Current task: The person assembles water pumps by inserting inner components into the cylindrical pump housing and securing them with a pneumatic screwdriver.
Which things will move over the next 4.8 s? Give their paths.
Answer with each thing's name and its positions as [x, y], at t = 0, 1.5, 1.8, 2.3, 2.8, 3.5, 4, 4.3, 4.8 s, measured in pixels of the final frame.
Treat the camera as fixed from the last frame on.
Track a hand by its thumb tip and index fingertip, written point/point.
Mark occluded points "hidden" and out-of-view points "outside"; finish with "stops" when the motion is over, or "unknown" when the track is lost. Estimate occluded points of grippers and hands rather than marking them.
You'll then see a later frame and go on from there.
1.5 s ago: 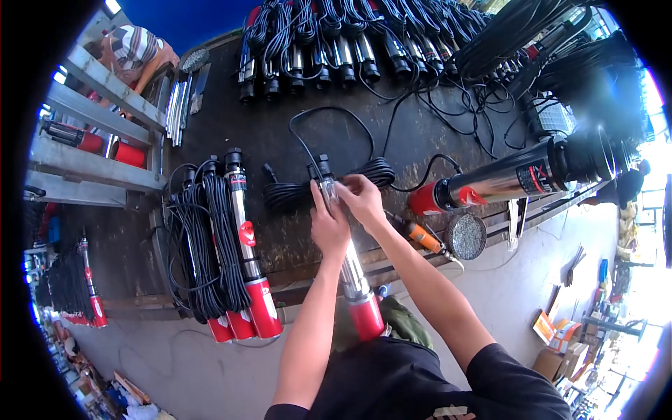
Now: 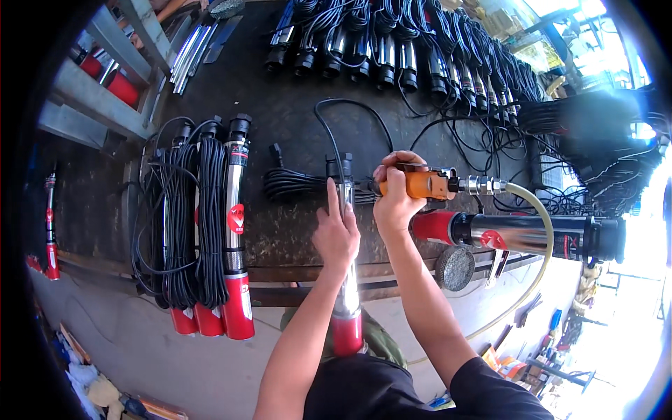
orange pneumatic screwdriver: [420, 185] [410, 191] [406, 193] [405, 188] [399, 181] [404, 184] [408, 185] stops
left hand: [348, 208]/[330, 181] [348, 207]/[329, 182] [352, 207]/[333, 182] [359, 207]/[339, 181] [363, 206]/[328, 189] [364, 206]/[335, 183] [363, 206]/[335, 182] [362, 206]/[336, 181] [362, 207]/[344, 180]
right hand: [392, 167]/[399, 156] [382, 175]/[387, 162] [377, 176]/[382, 162] [378, 175]/[380, 158] [373, 169]/[373, 153] [375, 171]/[375, 155] [382, 168]/[382, 155] [389, 168]/[391, 152] [387, 167]/[388, 153]

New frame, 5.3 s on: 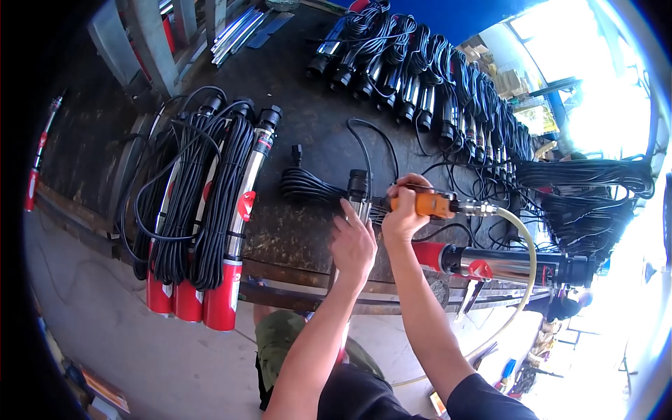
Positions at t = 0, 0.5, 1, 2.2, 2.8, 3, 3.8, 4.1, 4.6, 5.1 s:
steel water pump with red base: [350, 262] [350, 265] [350, 266] [335, 263] stops
orange pneumatic screwdriver: [425, 204] [413, 202] [415, 212] [400, 378] [415, 382] [420, 377] [475, 384] [490, 367] [491, 378] [486, 319]
left hand: [367, 223]/[341, 202] [367, 223]/[340, 205] [362, 222]/[339, 201] [417, 286]/[417, 282] [425, 283]/[424, 283] [418, 291]/[418, 290] [433, 295]/[436, 302] [432, 294]/[426, 303] [421, 287]/[426, 289] [394, 254]/[393, 267]
right hand: [402, 189]/[404, 179] [385, 190]/[391, 182] [393, 196]/[399, 188] [397, 364]/[404, 361] [416, 367]/[422, 365] [420, 363]/[426, 361] [476, 367]/[482, 362] [488, 352]/[495, 344] [491, 360]/[499, 356] [474, 301]/[478, 287]

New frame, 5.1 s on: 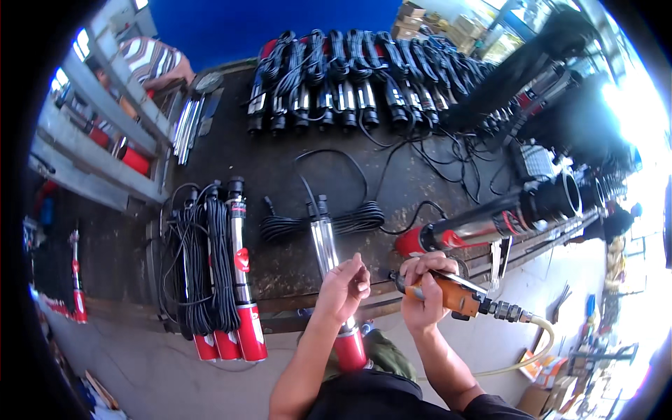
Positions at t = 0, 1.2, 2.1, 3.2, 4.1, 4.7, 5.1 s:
steel water pump with red base: [331, 269] [333, 282] [335, 281] [341, 292] [341, 292] [343, 289] [343, 284]
orange pneumatic screwdriver: [452, 295] [375, 232] [368, 204] [428, 345] [403, 338] [400, 321] [403, 321]
left hand: [357, 258]/[361, 269] [323, 228]/[331, 228] [340, 260]/[318, 257] [347, 329]/[353, 334] [349, 316]/[353, 320] [362, 313]/[349, 323] [345, 317]/[342, 318]
right hand: [429, 280]/[430, 264] [348, 223]/[349, 212] [347, 202]/[348, 194] [402, 338]/[406, 329] [380, 328]/[382, 322] [376, 313]/[379, 310] [380, 315]/[382, 307]

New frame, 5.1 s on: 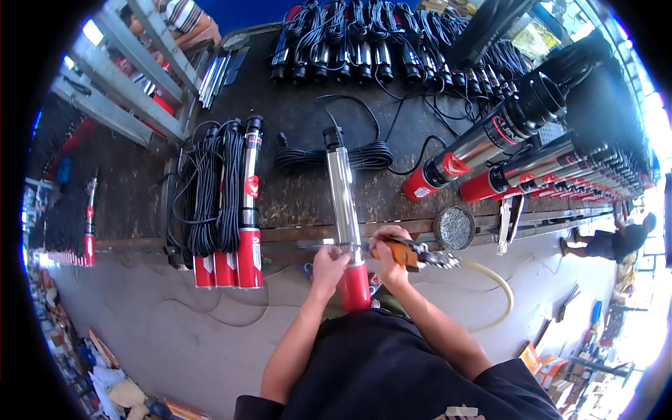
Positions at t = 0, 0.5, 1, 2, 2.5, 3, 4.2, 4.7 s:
steel water pump with red base: [346, 215] [335, 220] [335, 220] [335, 220] [335, 220] [335, 220] [323, 221] [292, 190]
orange pneumatic screwdriver: [402, 253] [414, 272] [415, 274] [391, 249] [384, 245] [385, 255] hidden [407, 229]
coiled black power cable: [334, 159] [334, 159] [334, 159] [334, 159] [334, 159] [334, 159] [334, 159] [351, 91]
right hand: [379, 244]/[381, 235] [391, 263]/[397, 252] [392, 264]/[398, 253] [369, 239]/[372, 231] [366, 234]/[366, 228] [364, 242]/[366, 238] [362, 187]/[360, 173] [364, 91]/[357, 83]

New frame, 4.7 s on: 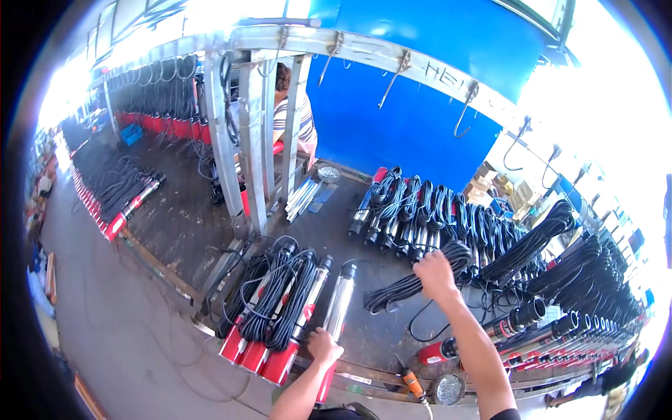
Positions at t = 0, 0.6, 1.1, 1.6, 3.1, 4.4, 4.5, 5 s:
coiled black power cable: [418, 279] [439, 295] [313, 318] stops
left hand: [336, 347]/[319, 333] [331, 338]/[325, 323] [249, 308]/[257, 298] [338, 366]/[344, 345] unknown
right hand: [425, 282]/[423, 275] [440, 324]/[435, 300] [313, 337]/[330, 320] [366, 365]/[380, 359] [554, 386]/[557, 379] unknown

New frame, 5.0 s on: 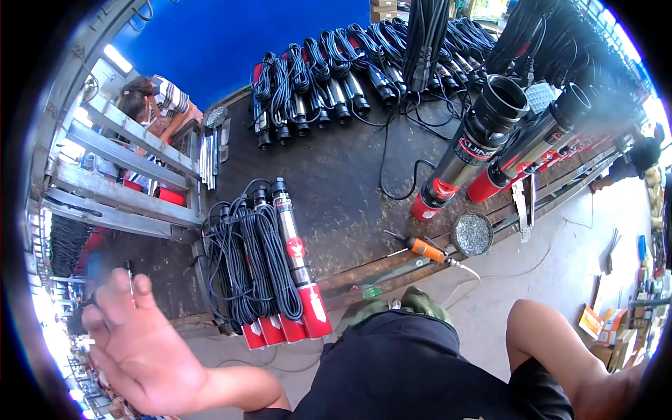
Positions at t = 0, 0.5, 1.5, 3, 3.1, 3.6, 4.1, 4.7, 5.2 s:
orange pneumatic screwdriver: [425, 249] [425, 249] [411, 249] [492, 223] stops
steel water pump with red base: [464, 154] [464, 154] [440, 168] [403, 171] [399, 172] [399, 134] [404, 142] [426, 192] [426, 192]
left hand: [94, 356]/[98, 310] [349, 259]/[356, 260] [500, 93]/[494, 86] [425, 230]/[419, 225] [424, 229]/[420, 227] [426, 223]/[429, 221] [422, 243]/[426, 239] [425, 222]/[420, 221] [424, 218]/[419, 216]

